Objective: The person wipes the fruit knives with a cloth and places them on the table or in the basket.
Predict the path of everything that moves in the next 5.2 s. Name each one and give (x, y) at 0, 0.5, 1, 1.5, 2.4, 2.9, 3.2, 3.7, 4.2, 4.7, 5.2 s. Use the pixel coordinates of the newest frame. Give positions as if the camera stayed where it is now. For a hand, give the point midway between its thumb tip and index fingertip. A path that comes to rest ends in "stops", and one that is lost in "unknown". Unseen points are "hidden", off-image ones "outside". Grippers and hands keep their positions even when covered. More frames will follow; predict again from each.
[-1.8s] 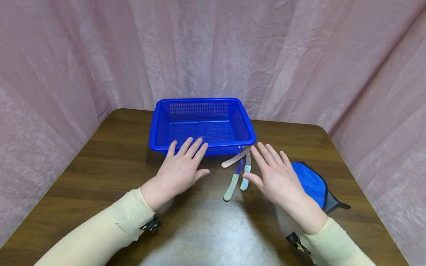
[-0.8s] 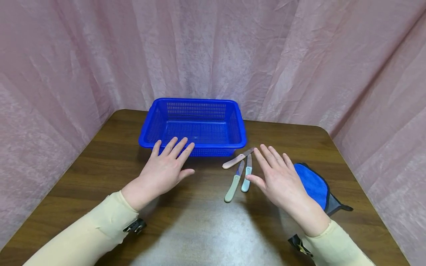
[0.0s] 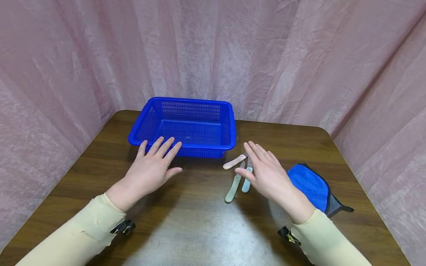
blue plastic basket: (183, 126) (180, 126) (176, 125) (171, 125) (164, 124) (160, 124) (157, 124) (153, 123) (151, 124) (152, 127) (153, 128)
blue cloth with dark trim: (311, 189) (311, 189) (311, 189) (311, 189) (311, 189) (311, 189) (311, 189) (311, 189) (306, 193) (303, 192) (302, 193)
left hand: (179, 156) (175, 155) (171, 153) (181, 153) (190, 154) (186, 153) unknown

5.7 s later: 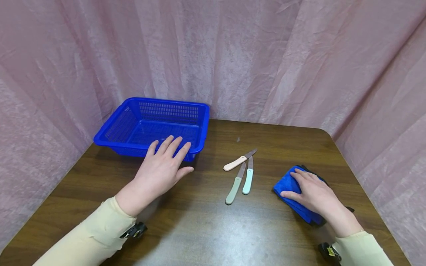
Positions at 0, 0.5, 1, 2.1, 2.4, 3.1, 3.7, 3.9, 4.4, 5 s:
blue cloth with dark trim: (302, 194) (301, 195) (302, 197) (293, 202) (293, 202) (296, 199) (295, 199) (294, 199) (294, 198) (287, 190)
green-handled fruit knife: (236, 183) (236, 183) (236, 183) (241, 181) (240, 181) (241, 179) (240, 178) (238, 177) (235, 173) (224, 160)
left hand: (189, 156) (206, 161) (222, 169) (235, 185) (235, 188) (236, 188) (231, 185) (228, 182) (224, 178) (214, 166)
right hand: (283, 182) (280, 182) (280, 184) (272, 180) (272, 179) (269, 188) (271, 188) (271, 187) (273, 183) (271, 168)

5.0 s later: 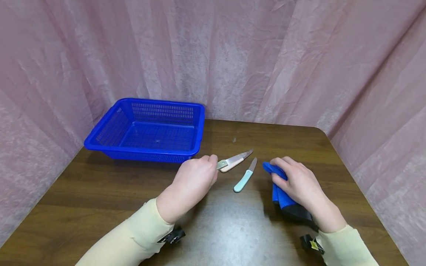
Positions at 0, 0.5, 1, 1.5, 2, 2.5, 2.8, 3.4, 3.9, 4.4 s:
blue cloth with dark trim: (286, 194) (274, 185) (262, 177) (252, 172) (246, 170) (238, 176) (239, 176) (244, 175) (248, 175) (252, 174)
green-handled fruit knife: (222, 164) (215, 158) (212, 154) stops
left hand: (210, 169) (202, 164) (199, 161) (197, 158) (199, 158) stops
right hand: (269, 169) (258, 161) (248, 151) (239, 145) (230, 142) (220, 150) (220, 151) (226, 150) (231, 147) (237, 143)

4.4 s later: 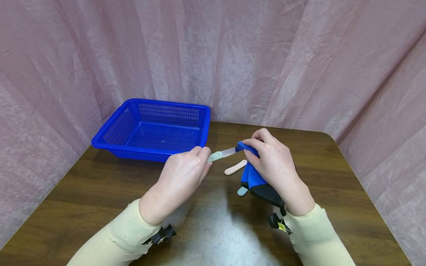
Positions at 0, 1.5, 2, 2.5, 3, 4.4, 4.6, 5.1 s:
blue cloth with dark trim: (257, 177) (244, 181) (245, 182) (248, 182) (254, 180) (262, 175) stops
right hand: (242, 146) (228, 153) (227, 155) (231, 153) (237, 150) (250, 142) (249, 143) (246, 144)

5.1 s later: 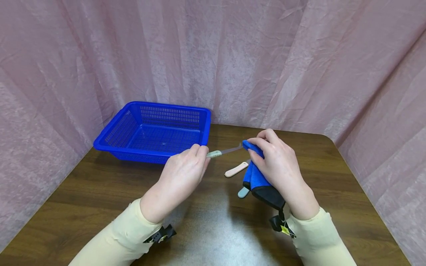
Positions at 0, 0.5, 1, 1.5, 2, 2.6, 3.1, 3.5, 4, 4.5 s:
blue cloth with dark trim: (260, 177) (260, 178) (259, 179) (257, 179) (256, 179) (251, 181) (247, 184) (248, 184) (249, 183) (253, 183)
green-handled fruit knife: (214, 154) (215, 154) (215, 152) (214, 153) (215, 155) (217, 156) (219, 159) stops
left hand: (203, 157) (203, 156) (200, 156) (202, 154) (205, 159) (208, 160) (209, 164) stops
right hand: (247, 145) (246, 146) (244, 147) (242, 148) (241, 149) (234, 152) (230, 156) (229, 157) (231, 156) (235, 154)

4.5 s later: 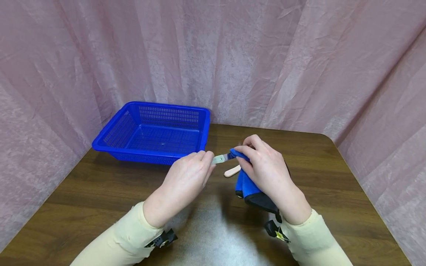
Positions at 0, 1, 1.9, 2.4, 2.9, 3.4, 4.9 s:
blue cloth with dark trim: (252, 183) (259, 179) (254, 180) (247, 184) (247, 185) (250, 183) (260, 179)
right hand: (234, 154) (244, 148) (239, 150) (229, 156) (229, 158) (233, 155) (247, 147)

